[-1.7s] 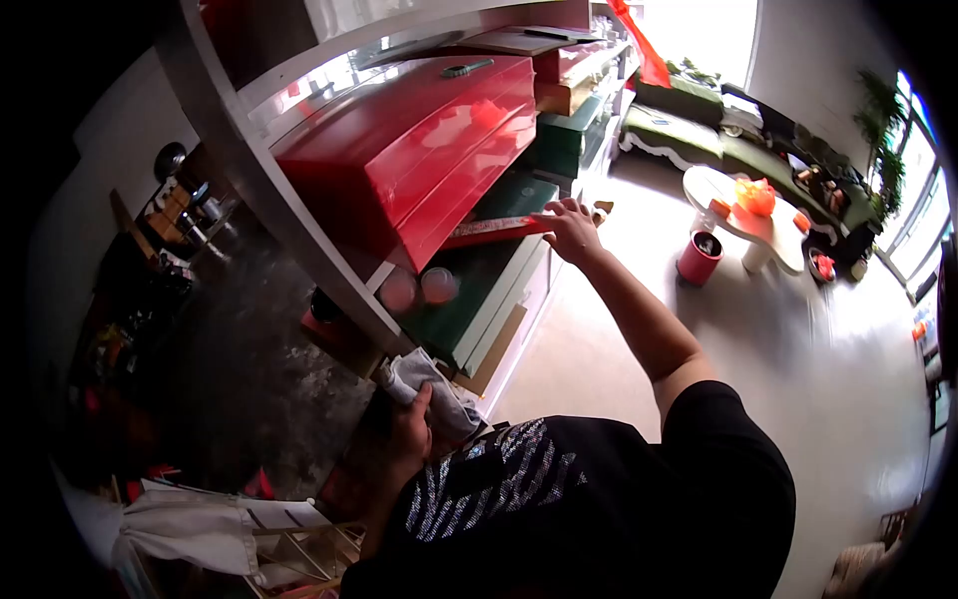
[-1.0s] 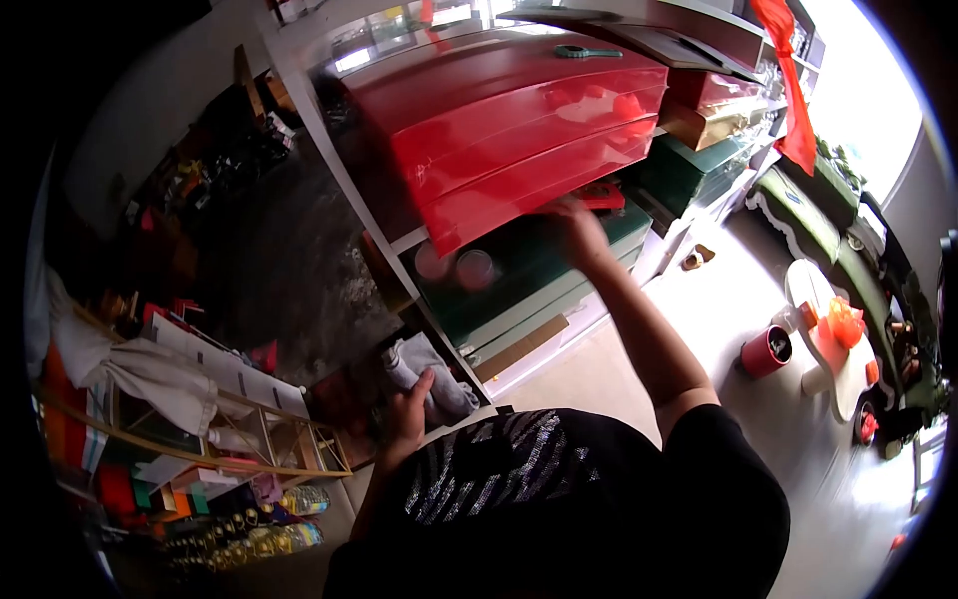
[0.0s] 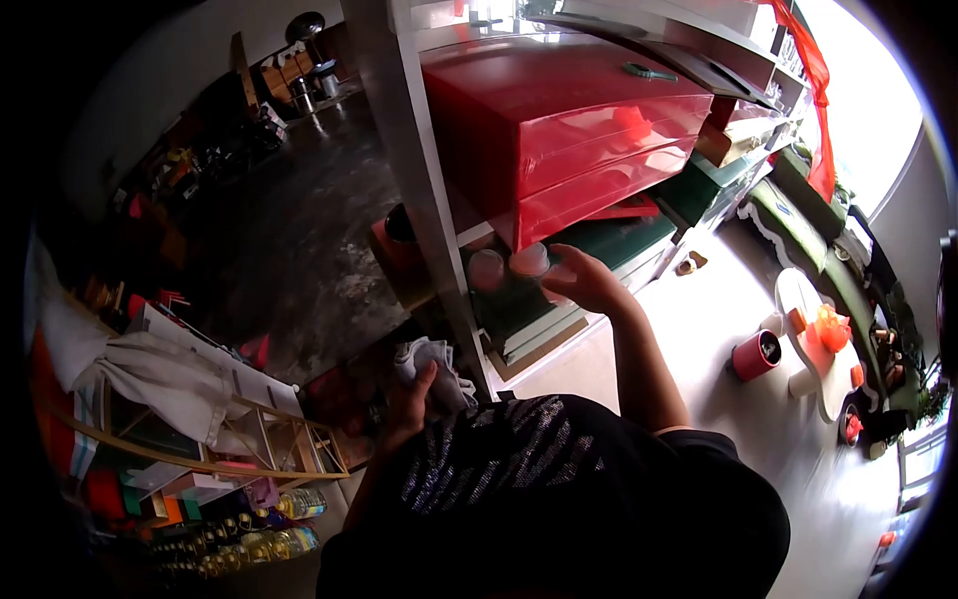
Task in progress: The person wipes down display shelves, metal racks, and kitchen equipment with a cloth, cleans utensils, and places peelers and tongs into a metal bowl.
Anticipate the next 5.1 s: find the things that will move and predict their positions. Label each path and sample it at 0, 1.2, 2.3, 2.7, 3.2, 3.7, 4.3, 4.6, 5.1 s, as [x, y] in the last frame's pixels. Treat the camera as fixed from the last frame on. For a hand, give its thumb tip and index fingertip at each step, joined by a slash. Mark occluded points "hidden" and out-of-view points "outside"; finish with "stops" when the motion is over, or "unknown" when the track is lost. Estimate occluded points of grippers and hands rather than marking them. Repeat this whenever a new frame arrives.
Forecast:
grey cleaning cloth: [434, 373] [459, 385] [471, 380] [478, 396] [449, 470] [398, 528] [306, 584] [266, 539] [218, 445]
small translucent pink cup: [485, 270] [485, 270] [495, 298] [488, 297] [403, 414] [359, 495] [275, 515] [233, 458] [163, 413]
small translucent pink cup: [528, 262] [453, 327] [468, 319] [464, 327] [404, 420] [367, 474] [283, 530] [235, 471] [170, 427]
small translucent pink cup: [558, 286] [487, 371] [510, 363] [508, 360] [459, 422] [416, 501] [307, 548] [256, 488] [175, 424]
left hand: [422, 360]/[436, 356] [454, 344]/[475, 353] [469, 339]/[489, 336] [482, 364]/[497, 354] [435, 446]/[446, 440] [393, 504]/[389, 476] [277, 548]/[297, 538] [238, 510]/[244, 493] [198, 424]/[190, 434]
right hand: [547, 284]/[552, 248] [485, 274]/[490, 248] [497, 381]/[477, 337] [487, 358]/[494, 305] [419, 446]/[390, 387] [378, 517]/[352, 467] [289, 530]/[285, 528] [239, 474]/[235, 477] [166, 414]/[164, 413]

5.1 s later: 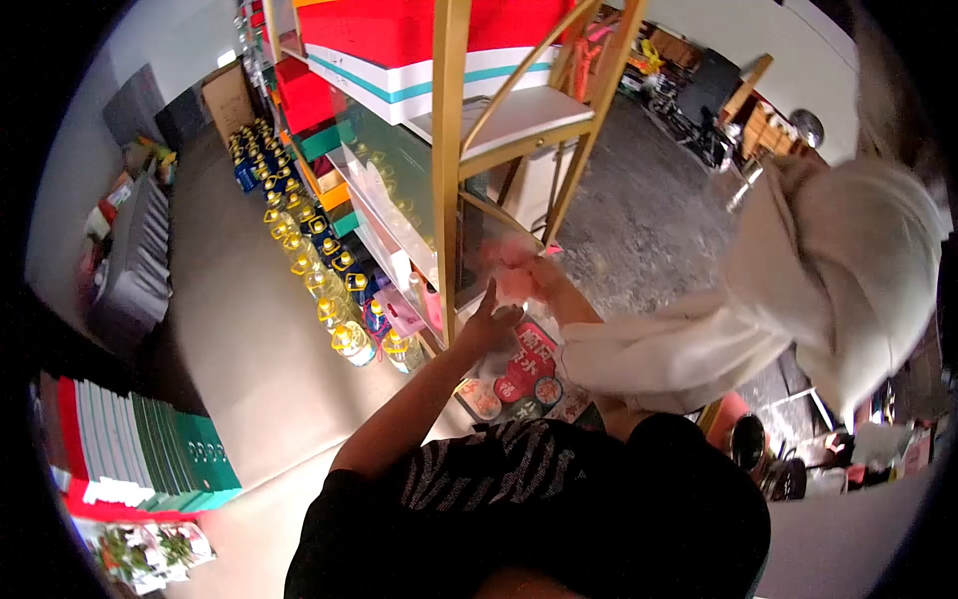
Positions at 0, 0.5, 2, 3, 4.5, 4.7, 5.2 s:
grey cleaning cloth: [500, 347] [509, 325] [529, 458] outside stops
long flat red box: hidden hidden hidden outside [765, 575] [765, 590] outside
small translucent pink cup: [516, 250] [493, 236] hidden hidden hidden hidden hidden
small translucent pink cup: [513, 285] [494, 265] hidden hidden hidden hidden hidden
left hand: [521, 315]/[488, 281] [516, 300]/[483, 278] [560, 420]/[575, 413] outside stops
right hand: [525, 270]/[518, 254] [494, 238]/[495, 222] [590, 422]/[609, 400] outside/[791, 598] [796, 565]/[805, 560] [805, 575]/[815, 571] outside

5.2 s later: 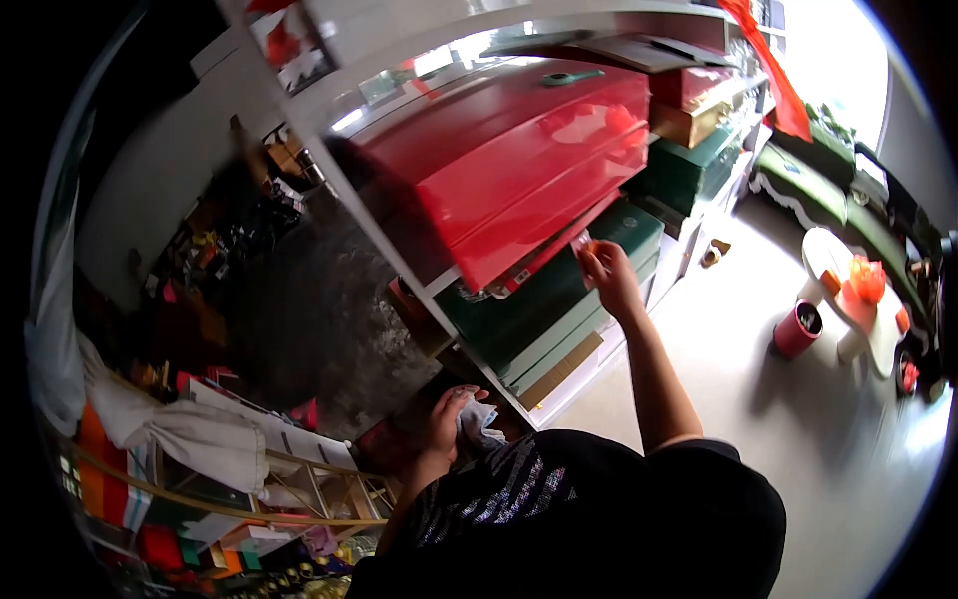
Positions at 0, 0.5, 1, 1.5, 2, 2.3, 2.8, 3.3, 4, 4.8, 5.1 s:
grey cleaning cloth: [477, 425] [394, 463] [305, 495] [279, 538] [255, 564] [246, 544] [258, 504] [319, 471] [394, 472] [258, 476] [223, 545]
small red box: [585, 258] [393, 417] [306, 451] [274, 489] [247, 469] [236, 470] hidden hidden hidden hidden [236, 469]
teal plastic jar opener: [572, 78] [572, 78] [572, 78] [572, 78] [572, 78] [572, 78] [572, 78] [572, 78] [535, 84] [216, 431] [196, 516]
left hand: [462, 395]/[474, 388] [367, 431]/[385, 415] [276, 463]/[291, 454] [255, 533]/[259, 523] [250, 574]/[242, 567] [242, 554]/[233, 546] [250, 509]/[240, 489] [293, 463]/[299, 439] [382, 476]/[385, 443] [255, 481]/[240, 448] [196, 522]/[201, 504]
right hand: [583, 251]/[584, 249] [383, 440]/[369, 403] [289, 483]/[268, 455] [250, 497]/[250, 489] [236, 476]/[231, 463] [228, 476]/[219, 461] [285, 451]/[280, 440] [344, 398]/[333, 381] [506, 101]/[527, 91] [229, 439]/[208, 434] [214, 533]/[197, 535]

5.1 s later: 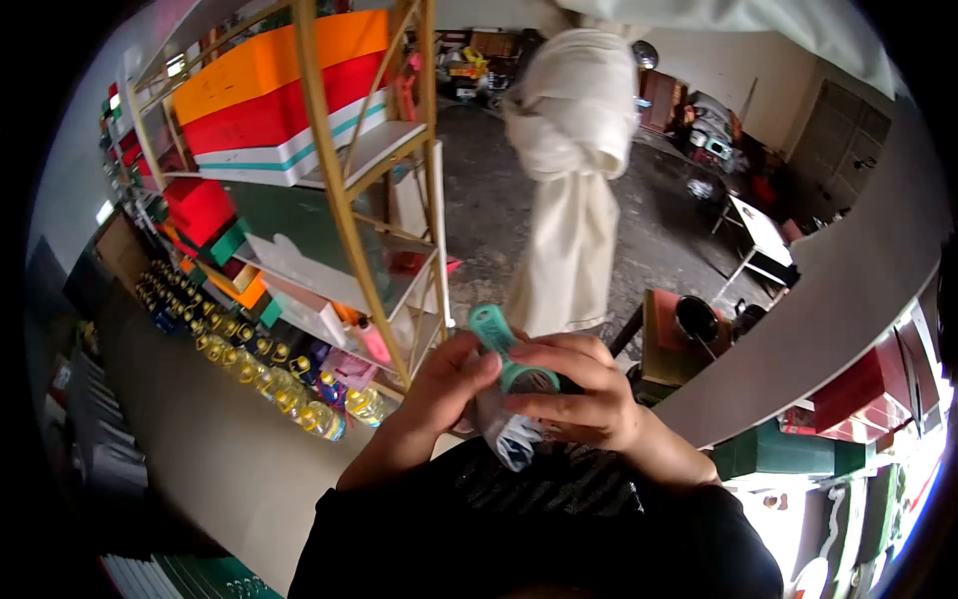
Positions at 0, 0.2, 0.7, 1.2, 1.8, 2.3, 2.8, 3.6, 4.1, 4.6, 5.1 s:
grey cleaning cloth: [506, 428] [418, 384] [358, 327] [362, 321] [491, 317] [666, 366] [791, 311] [628, 218] [517, 0] [424, 62] [433, 86]
teal plastic jar opener: [509, 353] [411, 320] [410, 139] [375, 138] [367, 141] stops
knotted cream curtain: [576, 150] [576, 150] [576, 150] [576, 150] [576, 150] [599, 149] [514, 156] [381, 214] [416, 248] [509, 260] [522, 158]
left hand: [488, 355]/[515, 338] [409, 316]/[422, 307] [336, 284]/[344, 286] [336, 285]/[347, 286] [475, 305]/[474, 275] [601, 332]/[611, 275] [603, 194]/[583, 163] [372, 132]/[337, 131] [322, 167]/[295, 156] [329, 164]/[309, 147] [399, 90]/[398, 65]
right hand: [536, 413]/[514, 397] [472, 348]/[445, 311] [408, 145]/[412, 134] [379, 138]/[392, 131] [484, 337]/[485, 317] [673, 370]/[681, 359] [786, 324]/[791, 306] [634, 223]/[633, 216] [522, 13]/outside [435, 85]/[429, 52] [444, 102]/[438, 80]

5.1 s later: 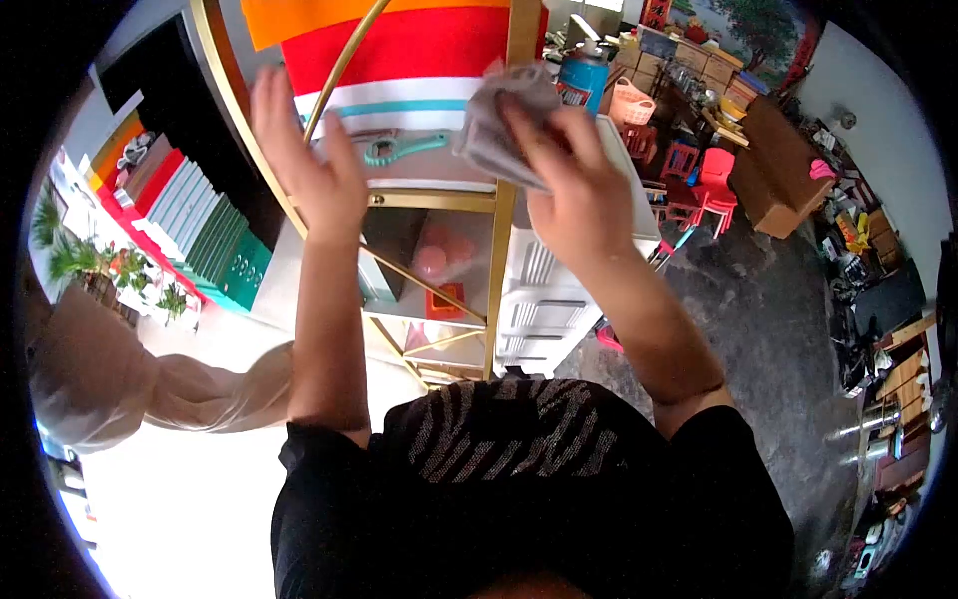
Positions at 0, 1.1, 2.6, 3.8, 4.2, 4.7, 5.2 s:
grey cleaning cloth: [506, 124] [557, 190] [601, 240] [442, 339] [408, 333] [499, 274] [482, 279]
knotted cream curtain: [120, 374] [134, 372] [187, 396] [155, 347] [114, 367] [64, 437] [84, 397]
left hand: [333, 109]/[279, 76] [377, 78]/[348, 36] [381, 79]/[343, 45] [361, 102]/[333, 52] [351, 107]/[325, 52] [309, 142]/[283, 94] [397, 269]/[352, 216]
right hand: [532, 177]/[512, 118] [538, 228]/[553, 183] [607, 258]/[614, 230] [440, 352]/[430, 336] [409, 351]/[405, 344] [498, 290]/[498, 269] [507, 273]/[496, 234]

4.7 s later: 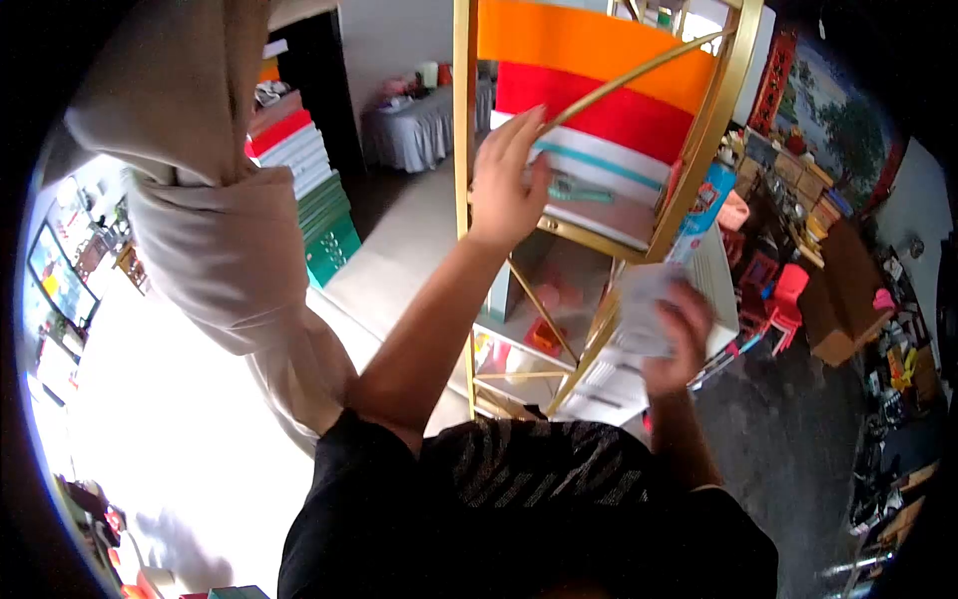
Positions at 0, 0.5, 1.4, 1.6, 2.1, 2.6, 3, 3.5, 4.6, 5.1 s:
grey cleaning cloth: [651, 310] [621, 316] [449, 94] [455, 143] [454, 234] [436, 261] [446, 160] [426, 118] [456, 41] outside
left hand: [536, 158]/[536, 112] [573, 283]/[551, 230] [456, 104]/[426, 86] [472, 157]/[451, 148] [462, 242]/[457, 236] [437, 261]/[444, 261] [454, 168]/[454, 164] [438, 138]/[435, 129] [468, 50]/[466, 41] outside
right hand: [646, 322]/[653, 305] [642, 316]/[643, 283] [614, 257]/[668, 236] [620, 257]/[668, 240] [620, 256]/[664, 235] [621, 257]/[665, 236] [619, 260]/[665, 240] stops

